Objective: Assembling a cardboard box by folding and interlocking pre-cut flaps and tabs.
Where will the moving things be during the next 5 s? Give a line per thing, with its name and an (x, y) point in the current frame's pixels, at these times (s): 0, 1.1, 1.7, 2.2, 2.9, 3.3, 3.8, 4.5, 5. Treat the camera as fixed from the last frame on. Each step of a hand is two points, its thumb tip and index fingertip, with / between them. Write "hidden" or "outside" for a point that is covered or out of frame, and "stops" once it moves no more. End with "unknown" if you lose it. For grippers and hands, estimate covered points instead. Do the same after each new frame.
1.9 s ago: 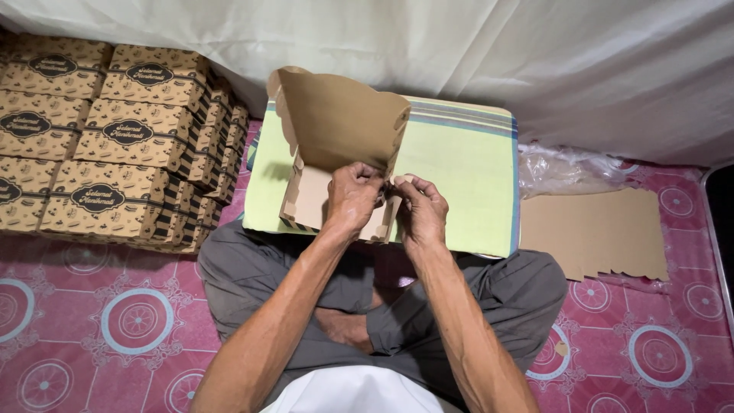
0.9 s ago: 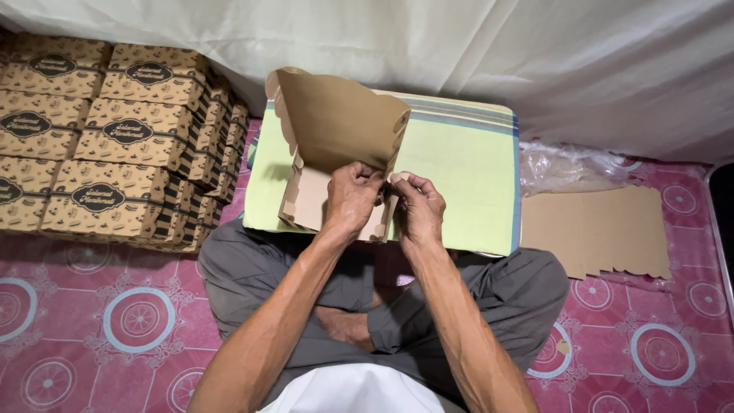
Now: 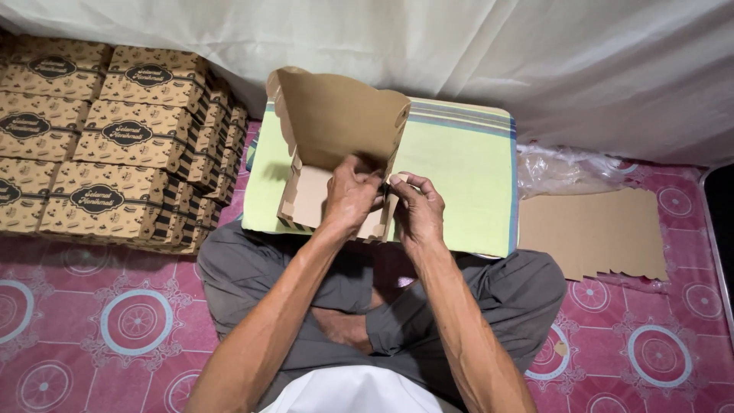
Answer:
left hand: (377, 177)/(370, 168) (380, 173)/(382, 177) (377, 180)/(378, 187) (377, 174)/(379, 180) (381, 178)/(385, 184) (378, 174)/(379, 182) (381, 177)/(376, 180) (391, 170)/(392, 166) (392, 167)/(390, 172)

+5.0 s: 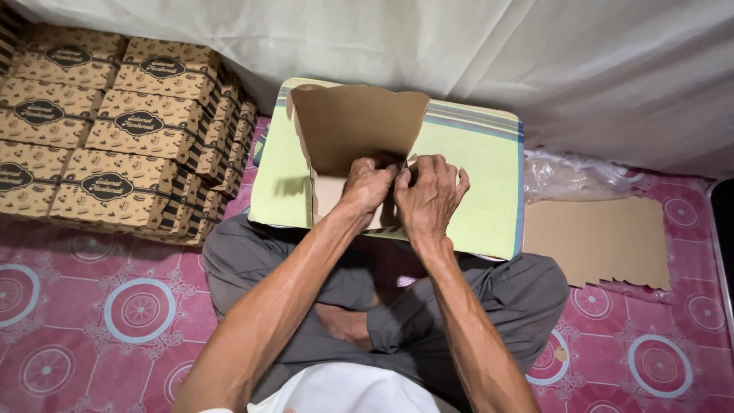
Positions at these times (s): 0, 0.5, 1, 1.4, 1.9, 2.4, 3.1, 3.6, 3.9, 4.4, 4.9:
brown cardboard box with printed lid: (356, 157) (357, 157) (358, 157) (358, 157) (374, 154) (370, 163) (367, 160) (362, 165) (358, 172) (353, 178) (357, 188)
left hand: (397, 165)/(395, 171) (393, 170)/(396, 170) (392, 173)/(396, 173) (391, 176)/(392, 178) (384, 178)/(381, 185) (326, 178)/(319, 175) (324, 99)/(317, 99) (313, 101)/(332, 83) (317, 99)/(330, 102) (349, 110)/(342, 96) (386, 136)/(359, 160)
right hand: (407, 173)/(412, 173) (408, 174)/(413, 171) (408, 167)/(419, 166) (407, 166)/(413, 183) (408, 178)/(417, 182) (411, 178)/(420, 192) (441, 122)/(448, 89) (443, 129)/(442, 102) (439, 129)/(429, 116) (443, 143)/(421, 147) (424, 183)/(414, 117)

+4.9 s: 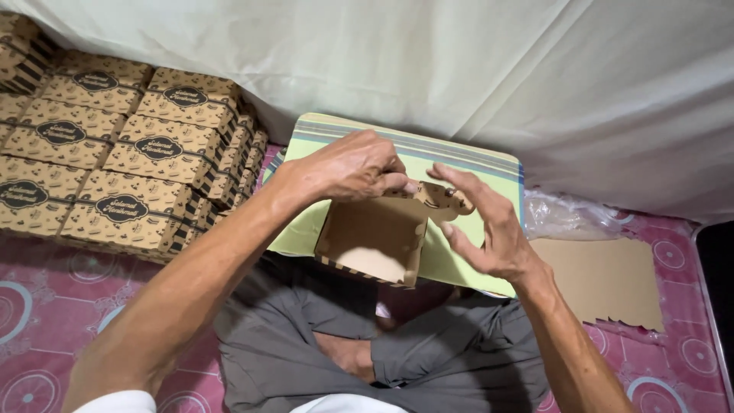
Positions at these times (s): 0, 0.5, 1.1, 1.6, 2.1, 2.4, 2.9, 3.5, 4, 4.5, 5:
brown cardboard box with printed lid: (378, 224) (377, 226) (377, 224) (382, 214) (382, 199) (396, 209) (387, 210) stops
left hand: (408, 178)/(383, 198) (378, 181)/(362, 205) (347, 175)/(355, 191) (331, 180)/(340, 178) (327, 187)/(336, 180) (346, 201)/(347, 190) (330, 195)/(347, 187) (339, 189)/(344, 189) (356, 199)/(359, 192) (342, 198)/(334, 193) (346, 204)/(344, 206)
right hand: (443, 223)/(437, 164) (430, 192)/(424, 186) (434, 187)/(427, 181) (455, 167)/(447, 155) (421, 175)/(443, 155) (351, 186)/(352, 193) (364, 193)/(360, 201) (358, 195)/(361, 211) (369, 206)/(375, 206) (366, 204)/(371, 206) (355, 209)/(358, 213)

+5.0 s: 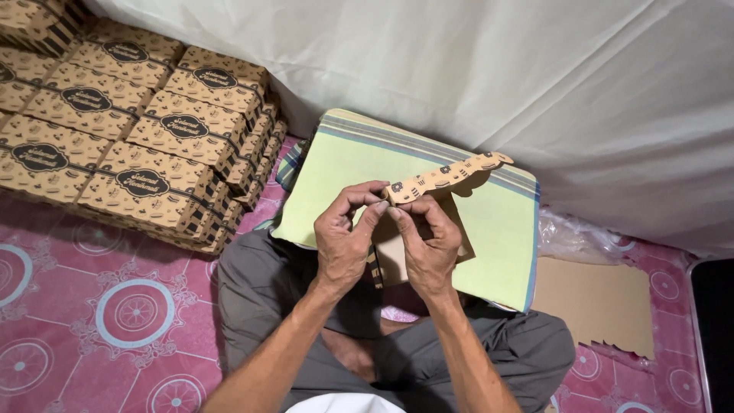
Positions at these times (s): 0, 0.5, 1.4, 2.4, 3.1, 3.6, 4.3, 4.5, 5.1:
left hand: (386, 203)/(384, 203) (384, 202)/(381, 203) (391, 210)/(387, 210) (380, 213)/(379, 211) (380, 210)/(378, 206) (399, 203)/(389, 202) (388, 198)/(382, 203) (387, 196)/(380, 204) (378, 204)/(379, 176)

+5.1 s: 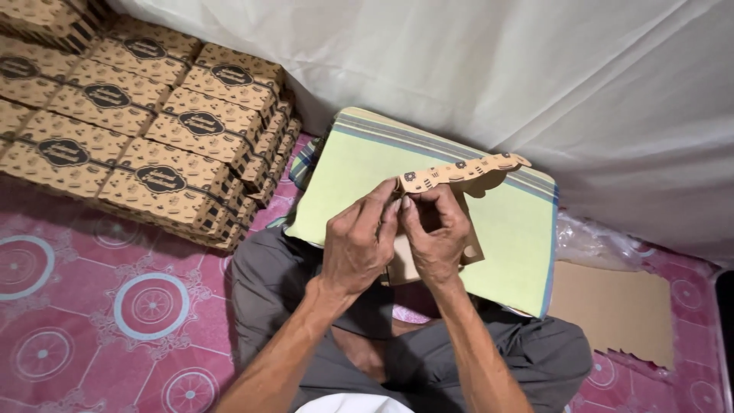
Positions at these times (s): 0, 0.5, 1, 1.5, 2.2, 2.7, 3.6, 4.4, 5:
left hand: (394, 206)/(395, 178) (398, 206)/(398, 179) (390, 210)/(396, 204) (391, 202)/(396, 200) (391, 206)/(391, 199) (394, 210)/(397, 203) (407, 210)/(388, 185) (389, 165)/(392, 148) (490, 220)/(468, 199)
right hand: (404, 200)/(408, 200) (405, 200)/(409, 204) (404, 202)/(408, 201) (408, 202)/(411, 206) (403, 208)/(409, 209) (406, 211)/(413, 210) (408, 199)/(416, 200) (502, 217)/(542, 201) (506, 214)/(521, 212)

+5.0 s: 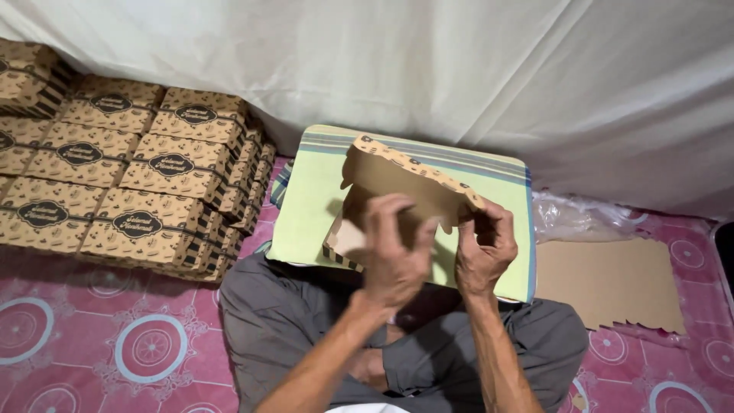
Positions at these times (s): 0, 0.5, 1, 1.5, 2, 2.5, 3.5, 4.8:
brown cardboard box with printed lid: (396, 206) (386, 205) stops
left hand: (439, 219)/(414, 201) (465, 202)/(462, 211) (447, 217)/(439, 218) (434, 218)/(430, 214) (441, 216)/(436, 217) (439, 212)/(435, 213) (433, 213)/(433, 210) (441, 208)/(438, 212)
right hand: (463, 209)/(475, 205) (471, 210)/(472, 207) (455, 206)/(458, 204) (448, 207)/(453, 208) (450, 208)/(456, 208) (457, 206)/(449, 211) (450, 209)/(446, 213) (458, 217)/(460, 214)

